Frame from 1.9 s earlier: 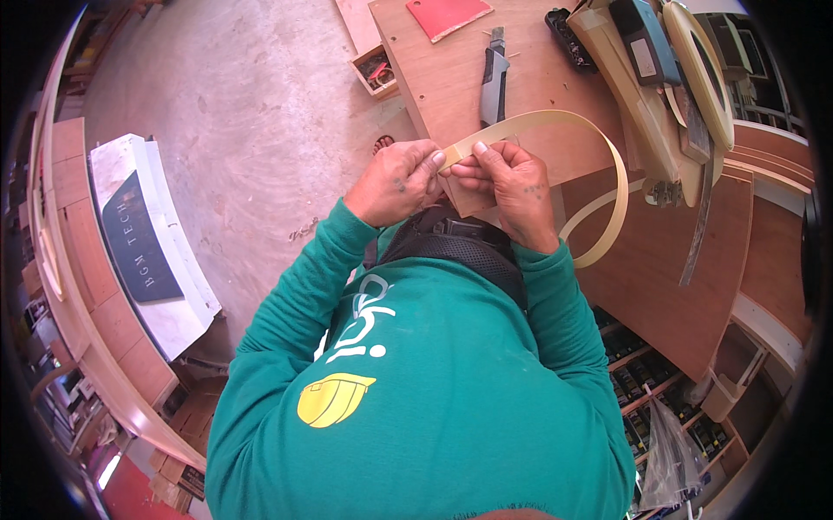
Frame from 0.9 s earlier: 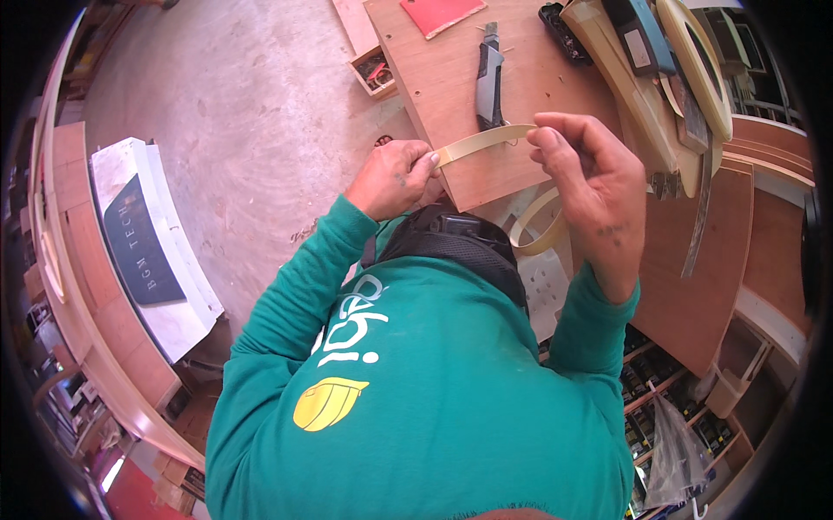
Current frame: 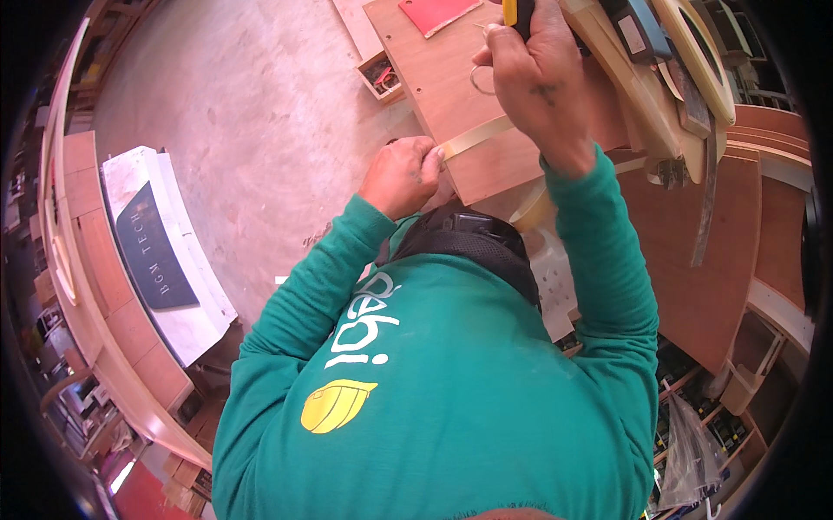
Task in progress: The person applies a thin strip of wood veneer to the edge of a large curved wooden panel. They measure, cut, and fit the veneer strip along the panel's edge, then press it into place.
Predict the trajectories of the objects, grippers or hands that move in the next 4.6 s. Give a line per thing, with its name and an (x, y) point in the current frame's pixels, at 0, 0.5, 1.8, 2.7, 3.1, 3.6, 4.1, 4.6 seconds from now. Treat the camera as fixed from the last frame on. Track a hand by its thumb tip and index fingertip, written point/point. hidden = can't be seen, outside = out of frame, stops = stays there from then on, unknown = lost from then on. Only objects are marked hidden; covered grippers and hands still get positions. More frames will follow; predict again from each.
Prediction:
long pale veneer strip: (479, 134) (525, 116) (526, 113) stops
grey and black utility knife: (518, 13) (503, 153) (484, 164) (474, 166) (489, 146) (481, 142) (480, 156) (471, 164)
right hand: (494, 22)/(497, 8) (494, 176)/(493, 144) (487, 180)/(485, 148) (476, 182)/(476, 150) (483, 157)/(490, 143) (472, 149)/(482, 151) (476, 165)/(485, 151) (473, 178)/(481, 169)

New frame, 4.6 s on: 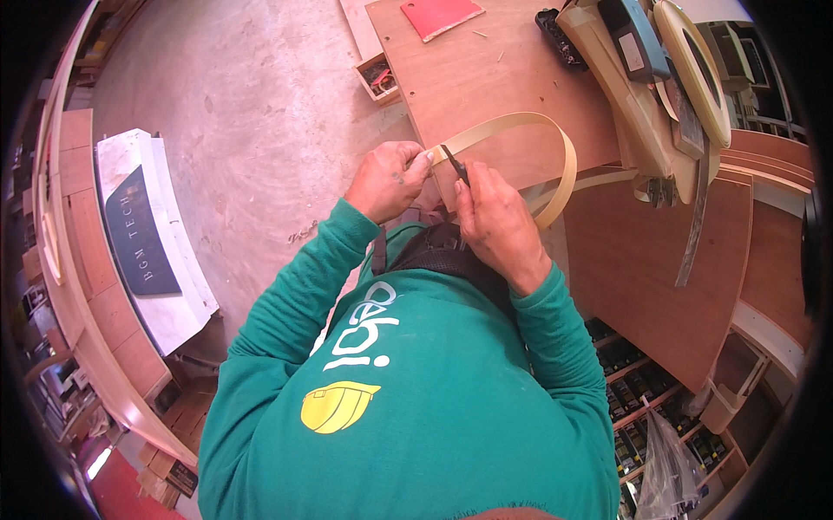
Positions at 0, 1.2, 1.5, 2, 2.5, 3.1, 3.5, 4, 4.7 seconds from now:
long pale veneer strip: (515, 120) (529, 113) (527, 115) (531, 113) (533, 113) (533, 114) (530, 120) (521, 118) (517, 119)
grey and black utility knife: (459, 170) (472, 132) (467, 135) (468, 131) (467, 132) (466, 132) (495, 141) (468, 165) (452, 163)
right hand: (460, 185)/(469, 177) (455, 142)/(469, 141) (451, 146)/(463, 145) (450, 148)/(461, 145) (448, 147)/(461, 146) (450, 148)/(460, 147) (484, 145)/(480, 139) (466, 177)/(469, 152) (458, 185)/(459, 157)

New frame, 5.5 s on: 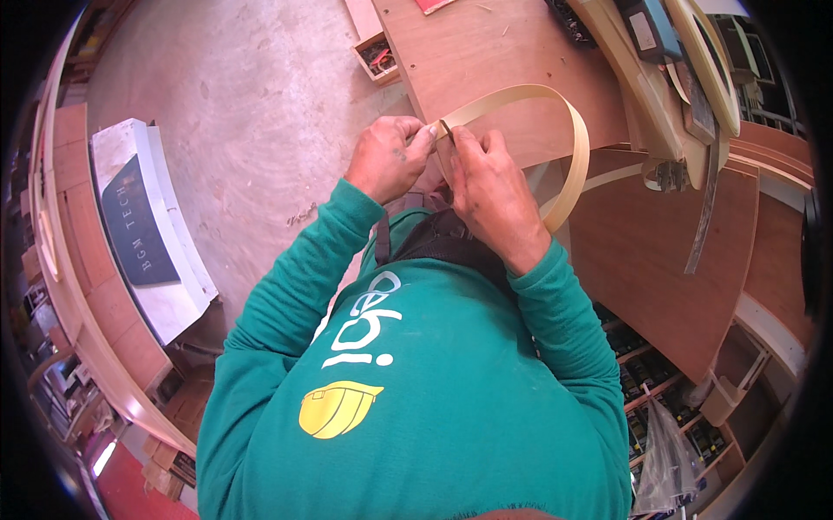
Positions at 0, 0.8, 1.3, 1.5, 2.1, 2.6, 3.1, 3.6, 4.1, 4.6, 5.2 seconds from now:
right hand: (460, 170)/(460, 139) (462, 177)/(463, 143) (467, 189)/(466, 151) (469, 194)/(467, 153) (471, 186)/(469, 137) (462, 170)/(461, 133) (459, 168)/(459, 135) (463, 176)/(462, 145) (466, 183)/(466, 151) (466, 189)/(468, 149) (474, 196)/(473, 144)

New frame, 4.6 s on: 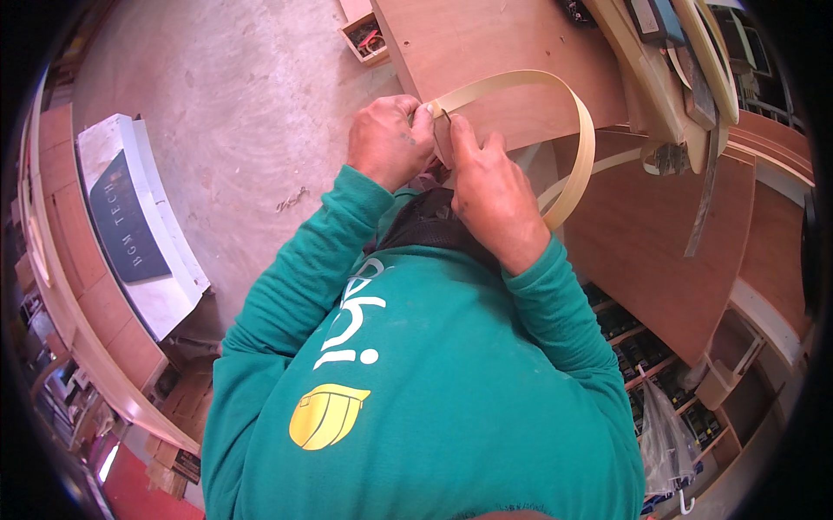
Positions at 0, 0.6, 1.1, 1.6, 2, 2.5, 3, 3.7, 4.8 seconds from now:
long pale veneer strip: (523, 77) (518, 75) (443, 121) (393, 125) (390, 115) (397, 121) (400, 107) (387, 96) (307, 172)
grey and black utility knife: (448, 118) (453, 125) (498, 111) (526, 52) outside outside (514, 35) stops
flat dark sharpening stone: (699, 94) (699, 94) (699, 94) (699, 94) (699, 94) (699, 94) (690, 69) (686, 84) (575, 95)
curled veneer strip remainder: hidden hidden hidden (630, 49) (592, 49) hidden hidden hidden hidden
left hand: (428, 107)/(419, 118) (427, 106)/(419, 117) (426, 124)/(434, 148) (396, 128)/(394, 151) (383, 118)/(382, 136) (386, 117)/(381, 135) (388, 105)/(389, 125) (375, 94)/(377, 117) (353, 10)/(371, 37)
right hand: (463, 169)/(464, 128) (471, 176)/(469, 123) (463, 107)/(457, 105) (514, 72)/(520, 59) outside (485, 11)/outside (672, 66)/(701, 75) (702, 111)/(713, 99) (570, 131)/(589, 92)

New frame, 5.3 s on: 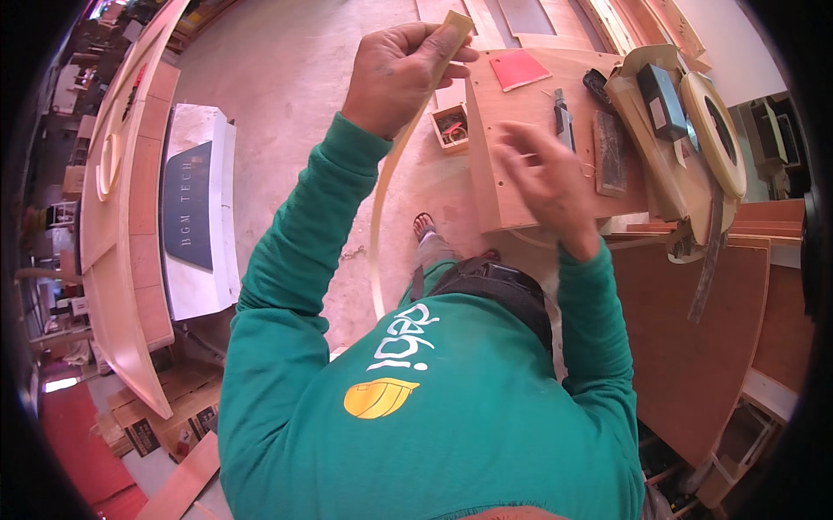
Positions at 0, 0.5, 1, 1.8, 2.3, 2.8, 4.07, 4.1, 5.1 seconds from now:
long pale veneer strip: (381, 195) (350, 206) (354, 129) (200, 194) (159, 271) (174, 211) (148, 197) (148, 196) (134, 312)
left hand: (459, 28)/(469, 45) (391, 38)/(403, 41) (323, 127)/(326, 121) (168, 162)/(166, 157) (112, 291)/(123, 259) (207, 276)/(215, 275) (149, 246)/(161, 248) (149, 249)/(160, 252) (150, 310)/(141, 299)
right hand: (504, 147)/(509, 125) (355, 130)/(357, 130) (349, 148)/(355, 142) (517, 79)/(525, 64) (203, 255)/(208, 257) (139, 134)/(138, 126) (137, 128)/(125, 131) (137, 123)/(125, 126) (181, 311)/(186, 321)

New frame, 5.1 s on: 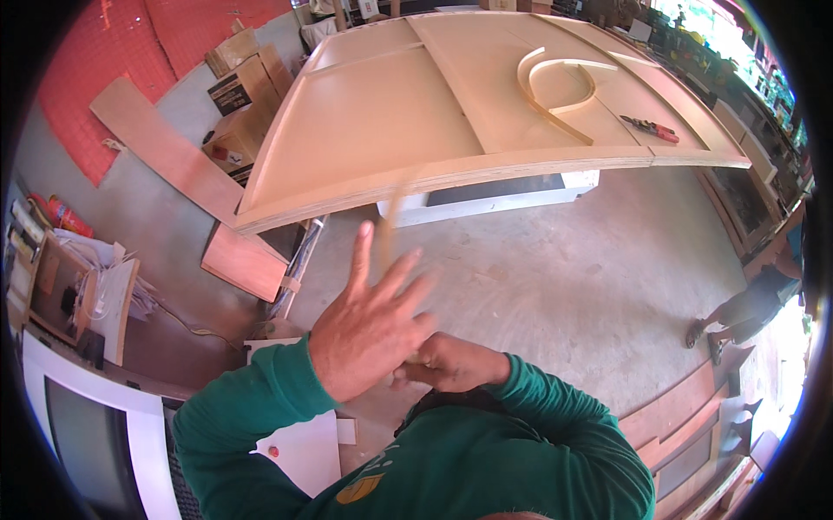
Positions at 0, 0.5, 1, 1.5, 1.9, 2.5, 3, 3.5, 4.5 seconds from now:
long pale veneer strip: (388, 234) (517, 281) (502, 299) (520, 247) (512, 319) (535, 333) (446, 329) (298, 189) (348, 129)
left hand: (408, 335)/(424, 313) (452, 354)/(445, 345) (472, 325)/(475, 336) (478, 309)/(486, 319) (432, 364)/(436, 375) (358, 400)/(362, 411) (346, 363)/(339, 365) (185, 185)/(186, 169) (277, 177)/(277, 175)
right hand: (410, 376)/(394, 367) (633, 220)/(610, 194) (511, 274)/(505, 247) (499, 281)/(496, 249) (580, 257)/(577, 232) (656, 244)/(657, 223) (636, 230)/(631, 212) (454, 259)/(451, 236) (396, 166)/(406, 149)

